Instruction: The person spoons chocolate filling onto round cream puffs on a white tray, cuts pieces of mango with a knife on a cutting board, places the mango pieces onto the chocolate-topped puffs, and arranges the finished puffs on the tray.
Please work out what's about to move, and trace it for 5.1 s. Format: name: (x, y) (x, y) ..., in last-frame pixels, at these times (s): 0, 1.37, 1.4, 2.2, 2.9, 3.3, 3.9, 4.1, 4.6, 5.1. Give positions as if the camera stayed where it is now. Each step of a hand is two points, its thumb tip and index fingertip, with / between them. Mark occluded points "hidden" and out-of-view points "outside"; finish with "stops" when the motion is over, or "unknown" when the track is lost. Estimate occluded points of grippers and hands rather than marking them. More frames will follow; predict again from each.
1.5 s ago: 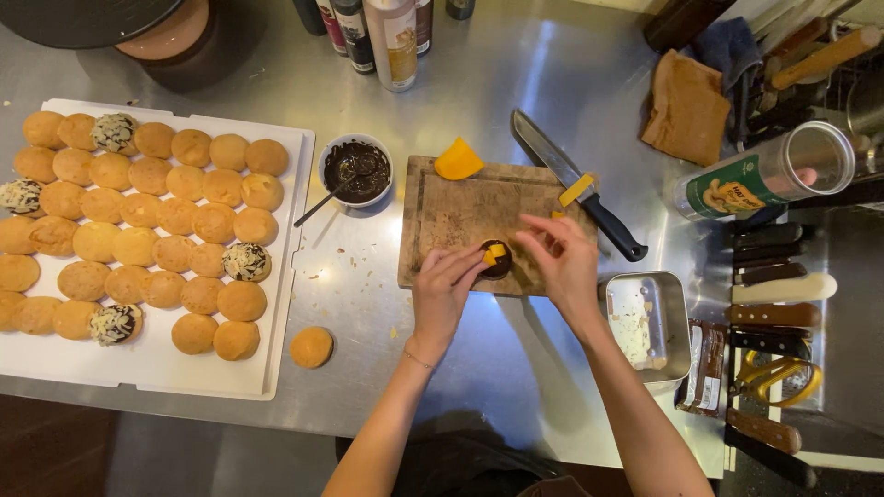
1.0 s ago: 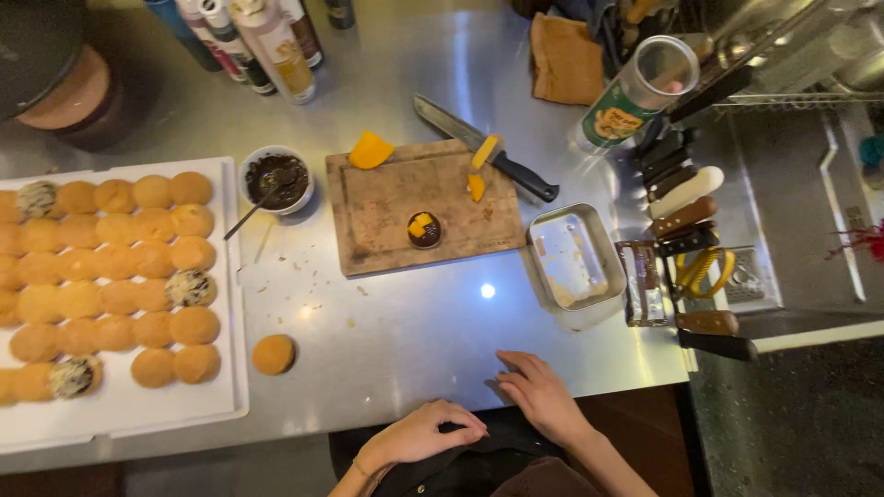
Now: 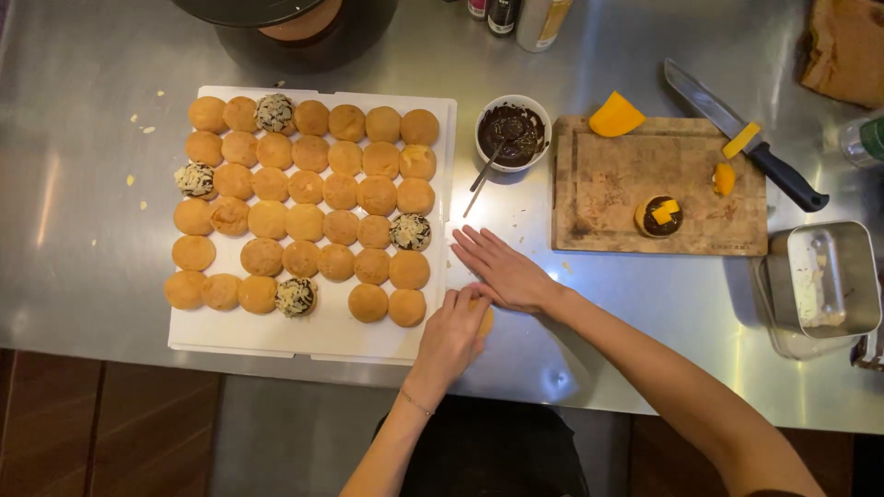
plain round cream puff: (481, 318) (501, 219) stops
left hand: (477, 336)/(488, 294) (512, 302)/(491, 270) (512, 306)/(489, 273) (476, 345)/(506, 339) (518, 375)/(556, 407) (545, 395)/(524, 412) (640, 200)/(647, 195) (644, 197)/(650, 196) (637, 206)/(641, 208) (658, 221)/(662, 213)
right hand: (468, 289)/(454, 243) (543, 342)/(542, 303) (551, 339)/(547, 304) (535, 299)/(525, 268) (537, 357)/(515, 370) (624, 398)/(598, 386) (773, 308)/(747, 283) (787, 298)/(758, 274) (781, 286)/(755, 264) (874, 299)/(874, 286)

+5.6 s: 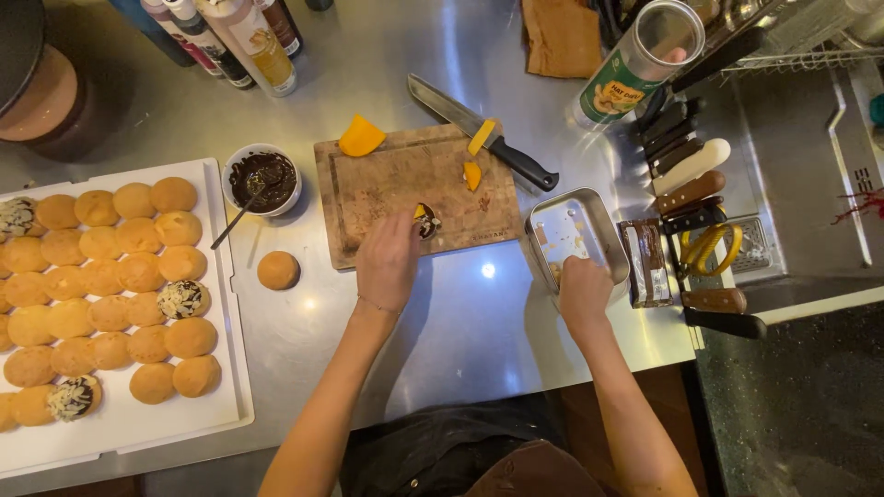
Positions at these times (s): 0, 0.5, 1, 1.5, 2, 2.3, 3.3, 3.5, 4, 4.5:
left hand: (415, 229)/(413, 207) (397, 254)/(389, 241) (400, 248)/(388, 237) (363, 250)/(364, 237) (370, 241)/(364, 229) (382, 242)/(374, 235) (395, 235)/(383, 226) (396, 239)/(381, 220) (398, 240)/(386, 216) (390, 227)/(378, 201)
right hand: (574, 271)/(574, 274) (442, 235)/(442, 226) (419, 226)/(417, 219) (431, 220)/(433, 209) (566, 280)/(588, 281) (572, 272)/(566, 273) (417, 224)/(420, 218) (439, 219)/(434, 203) (581, 274)/(579, 278) (553, 244)/(557, 237)

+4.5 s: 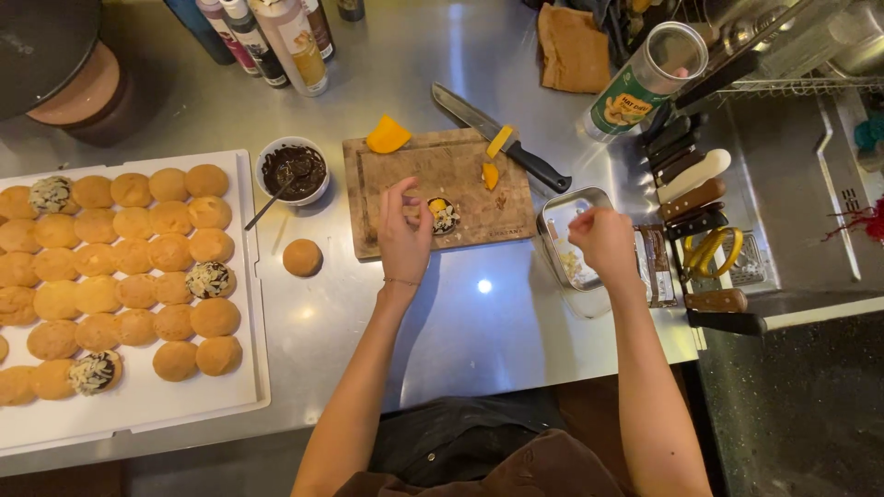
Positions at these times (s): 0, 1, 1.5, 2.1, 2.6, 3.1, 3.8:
left hand: (424, 205)/(415, 180) (398, 219)/(386, 203) (569, 255)/(553, 263) (579, 251)/(561, 257) (496, 275)/(496, 277) (417, 268)/(425, 271) (386, 267)/(391, 268)
right hand: (573, 233)/(576, 226) (428, 188)/(423, 183) (614, 260)/(604, 250) (583, 268)/(584, 261) (514, 227)/(517, 218) (456, 201)/(457, 195) (439, 208)/(435, 199)

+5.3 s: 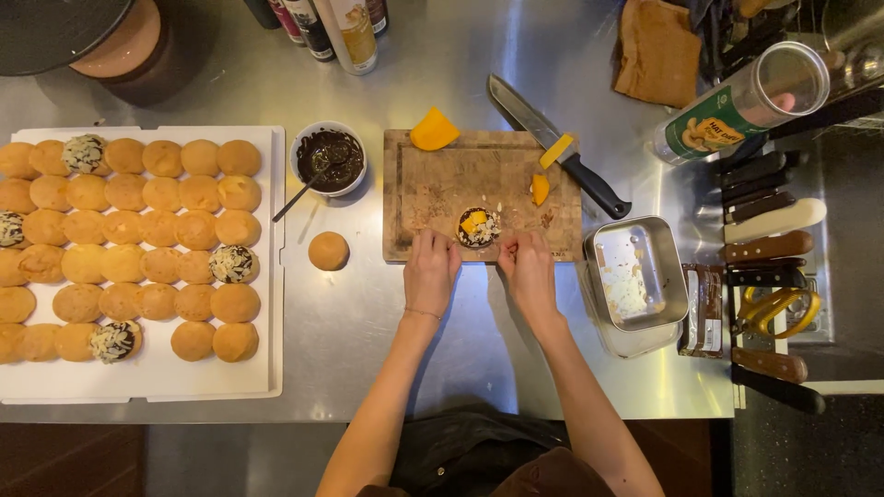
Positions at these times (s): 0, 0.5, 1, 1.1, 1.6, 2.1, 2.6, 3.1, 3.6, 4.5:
long metal spoon: (300, 195) (300, 195) (300, 195) (300, 195) (300, 195) (300, 195) (300, 195) (349, 153) (339, 168) (425, 172)
left hand: (454, 247)/(448, 246) (460, 240)/(457, 235) (429, 248)/(423, 235) (429, 248)/(423, 233) (432, 248)/(426, 232) (439, 287)/(427, 291) (432, 395)/(411, 391) (249, 411)/(256, 376) (260, 382)/(268, 365) (10, 474)/(136, 444)
right hand: (507, 247)/(512, 242) (517, 212)/(518, 202) (498, 210)/(501, 204) (504, 205)/(506, 200) (476, 213)/(474, 207) (512, 219)/(517, 213) (463, 242)/(451, 204) (352, 152)/(349, 149) (338, 181)/(337, 175) (451, 192)/(443, 188)

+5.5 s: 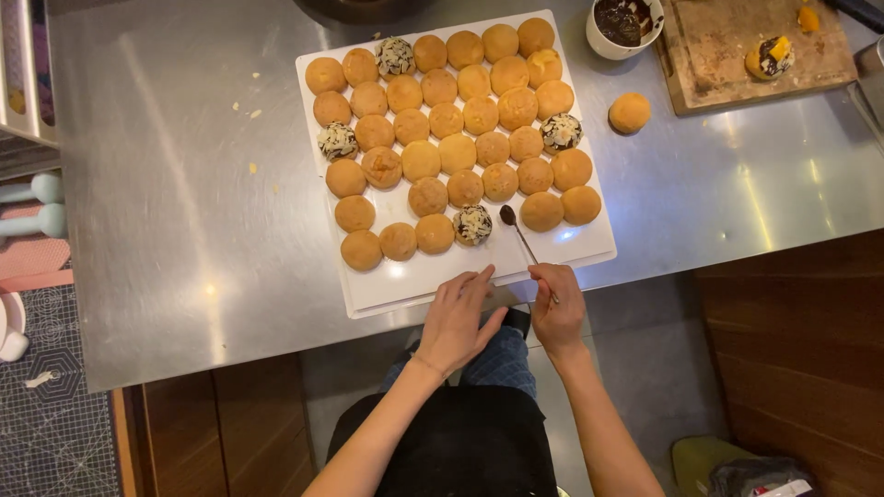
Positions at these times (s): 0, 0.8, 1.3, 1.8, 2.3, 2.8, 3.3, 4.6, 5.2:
long metal spoon: (525, 242) (533, 231) (539, 225) (546, 227) (548, 230) (547, 229) (547, 229) (674, 69) (651, 56)
left hand: (504, 311)/(490, 273) (500, 317)/(471, 300) (479, 286)/(477, 272) (454, 332)/(456, 327) (460, 298)/(461, 276) (455, 270)/(452, 266) (473, 291)/(469, 335) (419, 306)/(417, 307) (448, 294)/(437, 275)
right hand: (534, 275)/(533, 269) (548, 269)/(544, 260) (567, 257)/(555, 250) (582, 259)/(566, 251) (584, 259)/(565, 254) (587, 257)/(567, 251) (592, 252)/(571, 246) (764, 116)/(730, 111) (482, 308)/(470, 278)

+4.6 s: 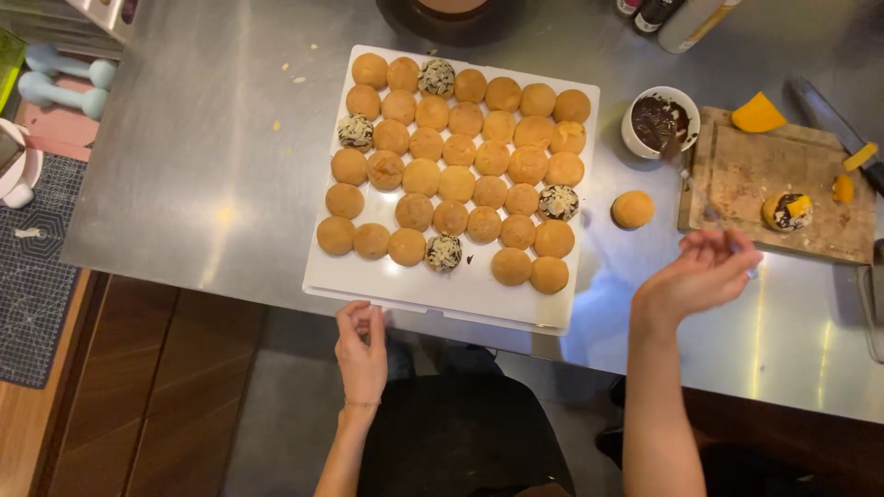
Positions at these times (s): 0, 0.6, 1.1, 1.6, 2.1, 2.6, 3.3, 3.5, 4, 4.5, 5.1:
plain round cream puff: (633, 208) (633, 208) (633, 208) (633, 208) (633, 208) (633, 208) (613, 216) (613, 213) (540, 269) (474, 272) (479, 266)
long metal spoon: (687, 178) (677, 157) stops
left hand: (373, 311)/(372, 312) (404, 310)/(399, 289) (391, 315)/(395, 300) (359, 334)/(356, 328) (288, 317)/(295, 278) (258, 301)/(256, 273) (552, 311)/(549, 279) (584, 320)/(584, 297) (459, 341)/(444, 323) (462, 306)/(454, 290) (462, 300)/(452, 282)
right hand: (760, 254)/(731, 237) (428, 336)/(428, 303) (422, 321)/(423, 308) (445, 351)/(445, 332) (325, 347)/(295, 344) (333, 335)/(364, 292) (622, 237)/(651, 209) (605, 230)/(628, 188) (538, 293)/(551, 227) (465, 289)/(474, 240) (480, 298)/(493, 253)

